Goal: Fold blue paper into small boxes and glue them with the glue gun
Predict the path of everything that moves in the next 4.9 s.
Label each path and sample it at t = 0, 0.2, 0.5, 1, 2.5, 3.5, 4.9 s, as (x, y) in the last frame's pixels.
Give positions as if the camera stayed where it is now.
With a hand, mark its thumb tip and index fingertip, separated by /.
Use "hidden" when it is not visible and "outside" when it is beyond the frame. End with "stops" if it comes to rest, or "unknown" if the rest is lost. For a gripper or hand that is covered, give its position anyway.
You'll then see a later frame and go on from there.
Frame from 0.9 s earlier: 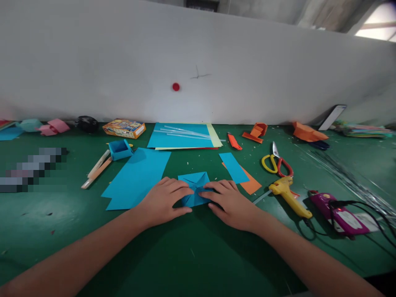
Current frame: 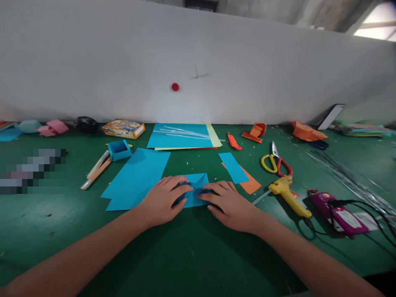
folded blue origami paper: (194, 191) (194, 191) (194, 191) (194, 191) (184, 176) (188, 175) (191, 182)
left hand: (184, 197)/(192, 190) (183, 197)/(191, 191) (183, 197)/(191, 191) (183, 197)/(190, 191) (181, 175)/(184, 166) (177, 186)/(185, 185) (183, 181)/(186, 171)
right hand: (210, 206)/(198, 199) (210, 207)/(198, 199) (210, 207)/(198, 199) (210, 207)/(197, 199) (184, 179)/(190, 162) (187, 189)/(188, 169) (202, 174)/(196, 167)

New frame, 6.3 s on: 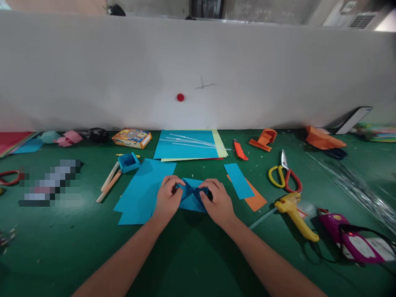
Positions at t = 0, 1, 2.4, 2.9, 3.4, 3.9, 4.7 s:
left hand: (179, 188)/(184, 186) (192, 209)/(198, 198) (187, 196)/(193, 190) (189, 198)/(193, 195) (187, 209)/(197, 204) (195, 222)/(203, 205) (202, 226)/(204, 203)
right hand: (203, 191)/(199, 189) (201, 212)/(196, 196) (208, 195)/(203, 191) (210, 198)/(203, 198) (208, 205)/(200, 200) (209, 214)/(202, 200) (210, 215)/(206, 194)

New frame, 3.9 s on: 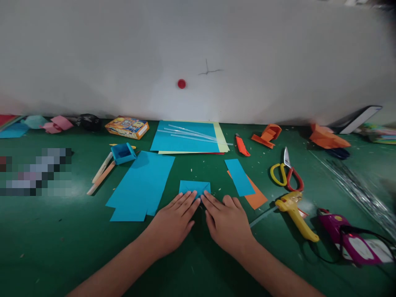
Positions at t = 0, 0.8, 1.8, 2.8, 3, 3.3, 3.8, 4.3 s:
left hand: (192, 218)/(201, 201) (199, 224)/(202, 199) (198, 223)/(201, 198) (198, 222)/(201, 198) (198, 223)/(202, 198) (198, 225)/(202, 199) stops
right hand: (207, 211)/(200, 196) (208, 212)/(204, 191) (210, 206)/(205, 189) (221, 209)/(212, 198) (220, 205)/(213, 198) (210, 206)/(203, 194) (212, 205)/(205, 197) (211, 205)/(206, 197)

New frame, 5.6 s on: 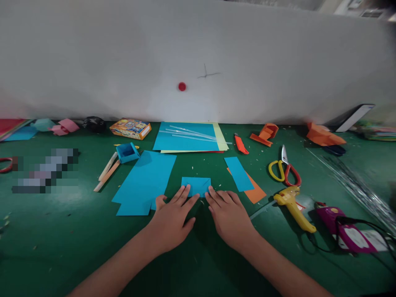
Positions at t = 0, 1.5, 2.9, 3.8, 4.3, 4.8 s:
folded blue origami paper: (196, 187) (195, 190) (196, 211) (197, 216) (203, 194) (200, 194)
left hand: (192, 215)/(199, 195) (186, 197)/(191, 194) (186, 209)/(192, 206) (183, 208)/(189, 207) (190, 192)/(197, 189) (192, 197)/(196, 192)
right hand: (211, 205)/(204, 194) (212, 201)/(206, 196) (207, 210)/(196, 204) (201, 227)/(195, 210) (212, 190)/(204, 187) (214, 198)/(205, 189)

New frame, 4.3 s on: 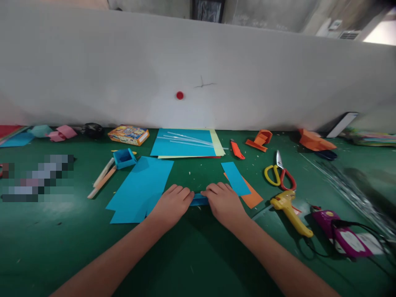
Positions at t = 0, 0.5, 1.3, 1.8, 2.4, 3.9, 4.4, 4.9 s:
left hand: (185, 198)/(192, 195) (187, 203)/(191, 198) (190, 216)/(193, 198) (192, 232)/(195, 200) (191, 239)/(198, 202) (185, 202)/(194, 194) (186, 203)/(191, 199) (180, 202)/(192, 200)
right hand: (208, 195)/(200, 193) (210, 203)/(200, 195) (197, 217)/(192, 196) (206, 224)/(202, 198) (200, 227)/(196, 200) (209, 209)/(198, 208) (204, 210)/(196, 210) (216, 206)/(212, 219)

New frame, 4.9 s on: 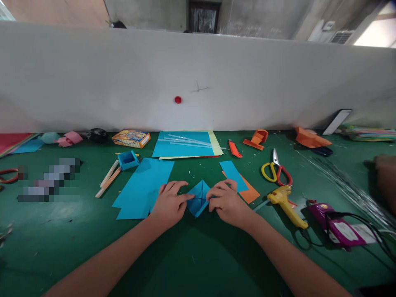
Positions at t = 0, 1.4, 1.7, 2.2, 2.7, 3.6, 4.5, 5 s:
folded blue origami paper: (199, 199) (202, 202) (201, 201) (201, 202) (199, 204) (208, 211) (204, 204) (202, 198)
left hand: (183, 199)/(194, 197) (191, 204)/(199, 197) (192, 208)/(200, 199) (188, 198)/(197, 191) (180, 190)/(178, 193) (198, 236)/(196, 218) (195, 210)/(197, 208) (196, 211)/(196, 208)
right hand: (217, 202)/(213, 214) (211, 207)/(204, 206) (210, 207)/(202, 202) (209, 207)/(204, 206) (213, 205)/(212, 206) (218, 203)/(214, 205) (212, 215)/(210, 207) (217, 205)/(208, 206)

